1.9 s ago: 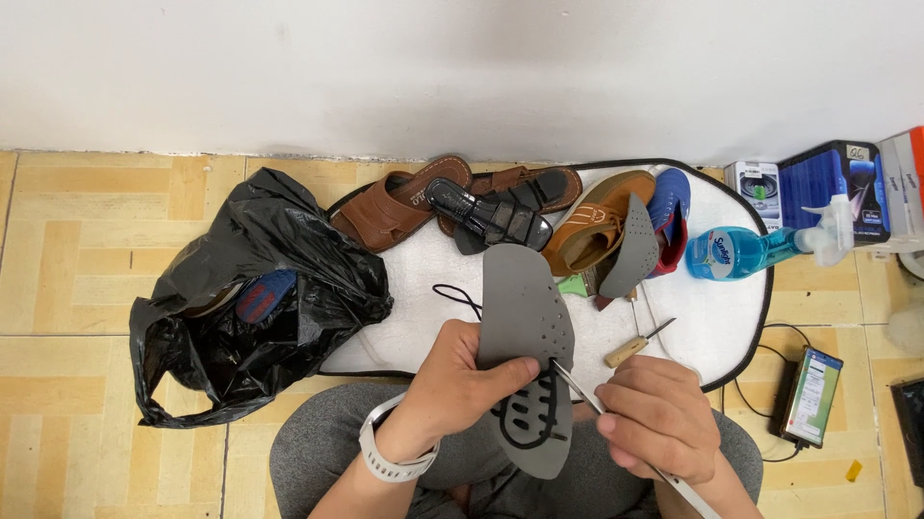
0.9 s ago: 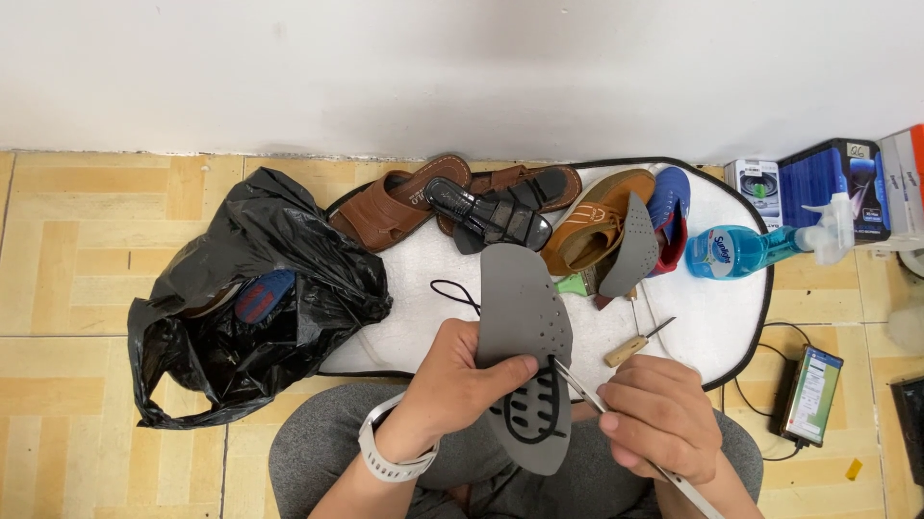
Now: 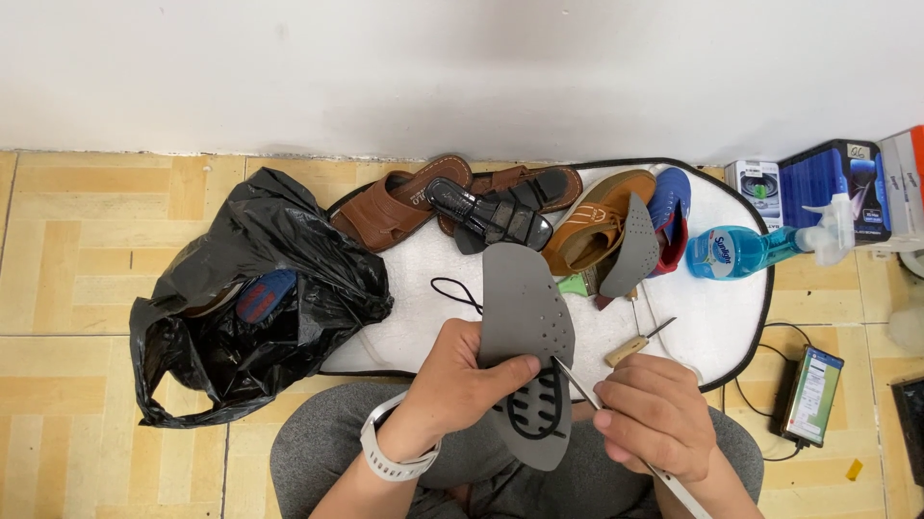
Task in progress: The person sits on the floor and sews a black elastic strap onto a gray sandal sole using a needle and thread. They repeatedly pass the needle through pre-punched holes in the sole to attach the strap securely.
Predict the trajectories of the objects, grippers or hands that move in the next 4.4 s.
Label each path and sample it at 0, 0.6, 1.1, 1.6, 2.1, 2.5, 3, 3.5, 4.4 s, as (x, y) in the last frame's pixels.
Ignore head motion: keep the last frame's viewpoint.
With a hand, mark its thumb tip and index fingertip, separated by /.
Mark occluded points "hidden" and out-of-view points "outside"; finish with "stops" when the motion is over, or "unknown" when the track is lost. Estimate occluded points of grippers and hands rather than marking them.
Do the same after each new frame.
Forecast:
left hand: (528, 368)/(528, 374) (529, 370)/(524, 380) (523, 361)/(525, 362) (525, 358)/(533, 347) (524, 359)/(534, 356) (525, 366)/(520, 373) (526, 366)/(520, 373) (527, 365)/(533, 366) (525, 365)/(527, 364)

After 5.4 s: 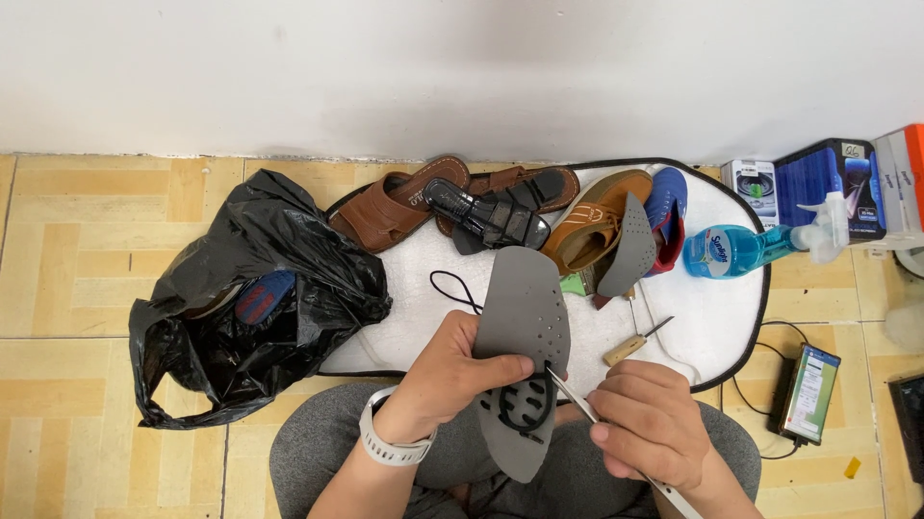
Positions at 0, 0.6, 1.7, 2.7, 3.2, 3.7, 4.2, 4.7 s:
gray perforated sandal piece: (523, 347) (528, 347) (527, 347) (518, 306) (518, 307) stops
long metal tweezers: (625, 445) (630, 442) (629, 441) (645, 327) (640, 326) (634, 328) (639, 327) (641, 330)
black elastic cord: (549, 388) (552, 387) (552, 385) (546, 359) stops
left hand: (523, 367)/(528, 365) (527, 373)/(519, 381) (527, 371)/(520, 382) (523, 354)/(514, 372) (523, 355)/(515, 374) (527, 357)/(522, 371) (528, 359)/(516, 378) (531, 361)/(517, 384)
right hand: (601, 459)/(593, 429) (599, 443)/(593, 419) (601, 448)/(595, 421) (654, 322)/(622, 319) (643, 320)/(614, 320) (642, 321)/(609, 321) (650, 318)/(617, 319) (653, 324)/(622, 320)

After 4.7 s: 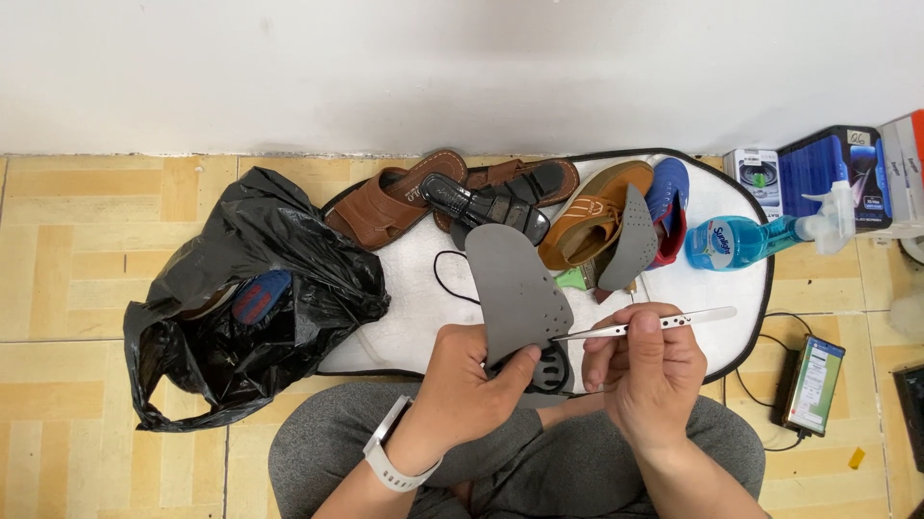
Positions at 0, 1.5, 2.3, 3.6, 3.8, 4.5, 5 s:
gray perforated sandal piece: (523, 306) (519, 348) (522, 350) stops
long metal tweezers: (642, 326) (647, 437) (642, 445) (642, 437) (642, 435) (644, 443) (644, 433)
black elastic cord: (552, 356) (535, 384) stops
left hand: (529, 358)/(515, 382) (520, 364)/(524, 359) (521, 369)/(520, 368) (524, 371)/(524, 374) (524, 367)/(516, 375) stops
right hand: (654, 319)/(623, 316) (620, 444)/(603, 422) (620, 453)/(599, 427) (606, 438)/(597, 415) (607, 440)/(596, 414) (609, 448)/(598, 421) (607, 433)/(601, 411)

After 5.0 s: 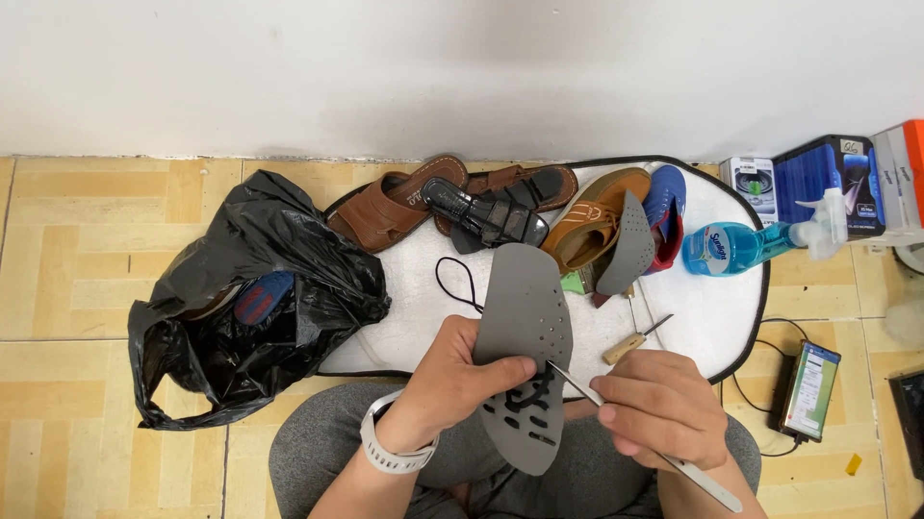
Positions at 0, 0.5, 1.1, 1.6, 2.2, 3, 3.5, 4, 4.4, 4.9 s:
long metal tweezers: (642, 434) (643, 442) (641, 443) (642, 437) (640, 440) (638, 440) (629, 443) stops
right hand: (606, 435)/(599, 412) (610, 446)/(602, 421) (608, 447)/(600, 423) (606, 438)/(600, 416) (605, 443)/(600, 418) (602, 440)/(599, 417) (601, 448)/(598, 424) (599, 454)/(595, 427) (600, 445)/(596, 419) (595, 443)/(593, 418)

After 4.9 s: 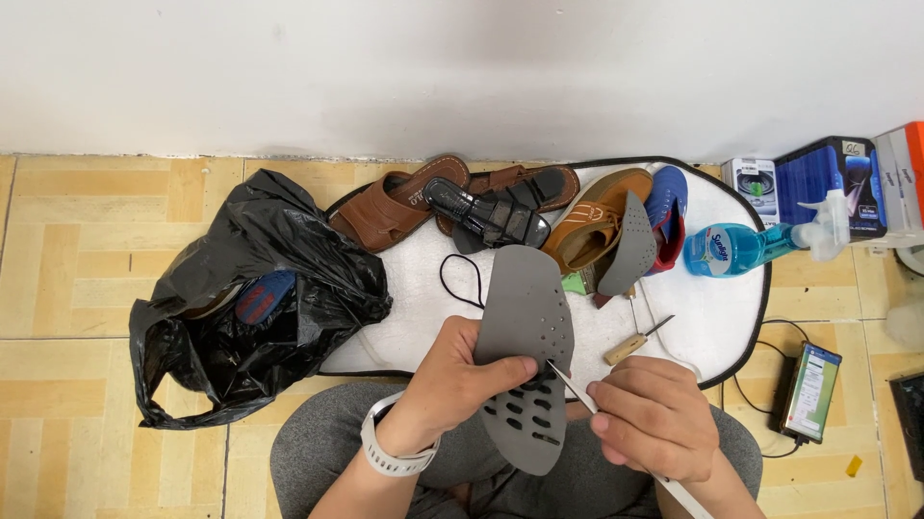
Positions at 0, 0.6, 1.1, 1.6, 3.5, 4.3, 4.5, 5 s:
gray perforated sandal piece: (525, 347) (527, 340) (522, 342) (523, 343) hidden (536, 265) (542, 294) (585, 333)
long metal tweezers: (631, 441) (633, 437) (635, 430) (628, 430) (413, 378) (827, 258) (811, 334) (851, 366)
black elastic cord: (541, 378) (545, 367) (536, 353) (536, 357) hidden (552, 258) (557, 284) (600, 321)
left hand: (527, 369)/(520, 377) (524, 357)/(540, 353) (504, 341)/(537, 334) (506, 344)/(537, 340) unknown
right hand: (598, 444)/(595, 418) (595, 437)/(594, 411) (602, 426)/(601, 404) (590, 429)/(592, 404) (412, 386)/(401, 393) (766, 278)/(763, 253) (753, 321)/(762, 305) (791, 353)/(786, 339)

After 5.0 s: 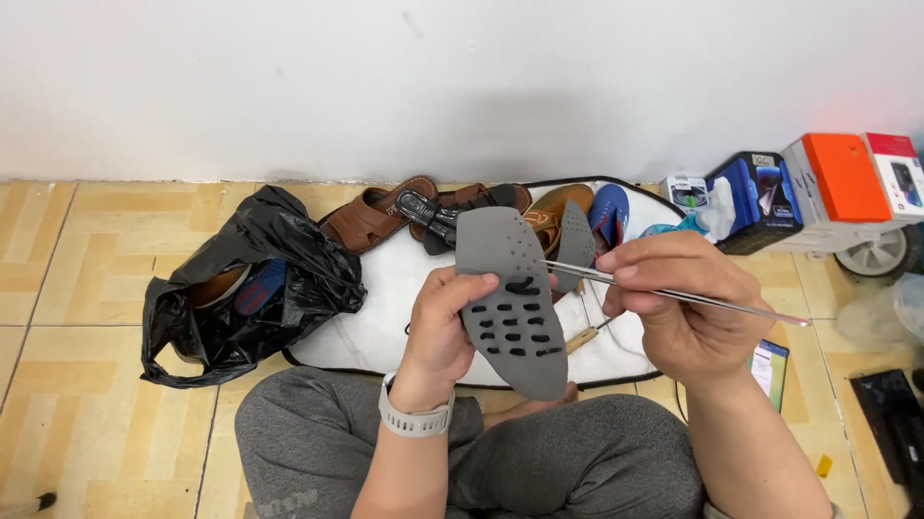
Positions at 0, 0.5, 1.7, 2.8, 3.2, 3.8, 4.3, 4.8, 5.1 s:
gray perforated sandal piece: (510, 298) (532, 341) (536, 363) (543, 362) stops
long metal tweezers: (674, 293) (678, 382) (652, 416) (655, 423) (667, 417) (682, 407) (667, 407) (682, 396) (680, 399)
black elastic cord: (521, 288) (542, 338) (548, 361) (555, 363) stops
left hand: (484, 285)/(512, 274) (506, 334)/(532, 321) (517, 358)/(551, 339) (523, 357)/(558, 344) (522, 361)/(549, 351) (523, 357)/(542, 351) (527, 358)/(555, 346) (522, 360)/(546, 353) (522, 360)/(542, 357)
right hand: (630, 287)/(628, 277) (646, 371)/(644, 362) (614, 408)/(617, 398) (617, 414)/(621, 409) (628, 403)/(638, 401) (651, 401)/(659, 392) (635, 401)/(641, 393) (646, 386)/(656, 385) (646, 398)/(656, 389)

